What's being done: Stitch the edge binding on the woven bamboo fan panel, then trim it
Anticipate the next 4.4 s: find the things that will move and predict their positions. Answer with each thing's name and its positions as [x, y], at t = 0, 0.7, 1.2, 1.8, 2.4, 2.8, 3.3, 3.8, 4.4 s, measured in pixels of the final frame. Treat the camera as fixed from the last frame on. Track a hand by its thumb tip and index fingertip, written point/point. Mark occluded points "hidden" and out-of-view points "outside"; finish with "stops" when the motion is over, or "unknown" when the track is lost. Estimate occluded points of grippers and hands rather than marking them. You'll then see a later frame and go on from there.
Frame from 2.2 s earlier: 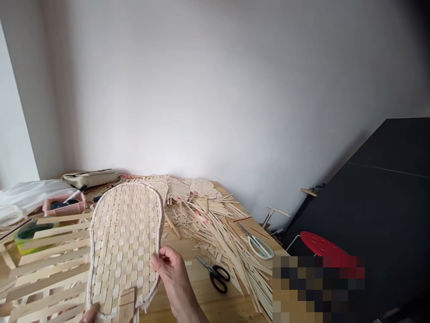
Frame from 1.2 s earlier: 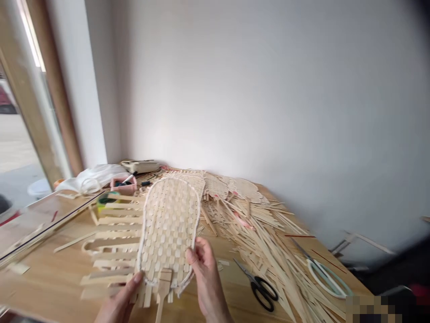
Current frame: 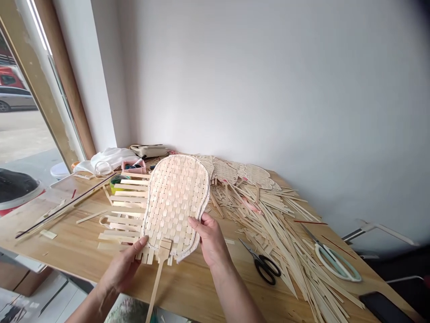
woven bamboo fan with handle and teal tassel: [177, 205] [175, 201] [175, 193] [181, 196] [185, 210] [182, 216] [183, 215] [182, 209] [178, 200]
woven bamboo panel with untrimmed strips: [138, 208] [136, 205] [134, 199] [139, 193] [146, 195] [144, 198] [143, 201] [143, 197] [140, 196]
left hand: [149, 237]/[152, 232] [145, 234]/[148, 226] [143, 227]/[147, 222] [147, 223]/[149, 219] [147, 231]/[153, 232] [140, 234]/[150, 236] [140, 237]/[148, 234] [143, 231]/[148, 230] [140, 224]/[149, 223]
right hand: [188, 217]/[187, 210] [189, 215]/[187, 208] [194, 204]/[187, 205] [191, 207]/[187, 201] [192, 227]/[188, 222] [189, 232]/[183, 222] [188, 231]/[186, 221] [187, 222]/[187, 213] [189, 215]/[190, 219]

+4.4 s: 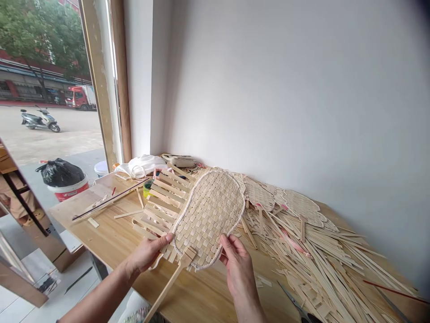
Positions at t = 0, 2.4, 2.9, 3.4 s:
woven bamboo fan with handle and teal tassel: [209, 216] [228, 194] [214, 193] [214, 193]
woven bamboo panel with untrimmed strips: [173, 204] [149, 163] [170, 170] [170, 173]
left hand: [172, 233]/[178, 233] [130, 194]/[130, 184] [156, 190]/[156, 185] [156, 192]/[156, 186]
right hand: [221, 235]/[221, 240] [237, 194]/[237, 193] [237, 203]/[239, 202] [236, 209]/[233, 203]

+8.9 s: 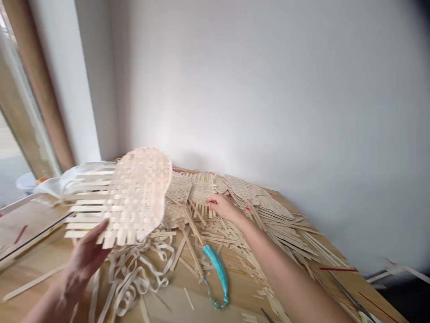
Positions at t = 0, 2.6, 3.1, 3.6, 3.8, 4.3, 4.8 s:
woven bamboo panel with untrimmed strips: [138, 196] [153, 270] [146, 269] [154, 280] [152, 282] [163, 294] [172, 302]
large scissors with white and pale blue handles: [357, 307] outside outside outside outside outside outside
left hand: [108, 228]/[108, 219] [133, 308]/[136, 265] [124, 307]/[130, 265] [122, 305]/[130, 272] [124, 305]/[129, 267] [134, 309]/[136, 278] [141, 314]/[143, 283]
right hand: [207, 205]/[205, 206] outside unknown

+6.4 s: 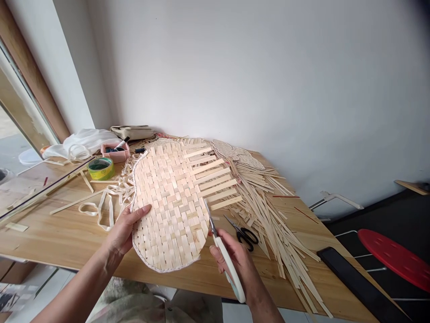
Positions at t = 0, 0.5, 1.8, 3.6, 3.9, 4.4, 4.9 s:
woven bamboo panel with untrimmed strips: [169, 206] [170, 208] [174, 217] [178, 223] [178, 222] [175, 220] [176, 226]
left hand: [153, 209]/[153, 200] [152, 209]/[152, 203] [157, 215]/[156, 208] [159, 220]/[160, 213] [158, 219]/[161, 213] [159, 213]/[158, 203] [160, 216]/[159, 203]
right hand: [208, 242]/[205, 236] [209, 243]/[205, 240] [210, 242]/[206, 241] [212, 241]/[210, 238] [212, 242]/[209, 238] [208, 242]/[206, 241] [211, 242]/[204, 227]

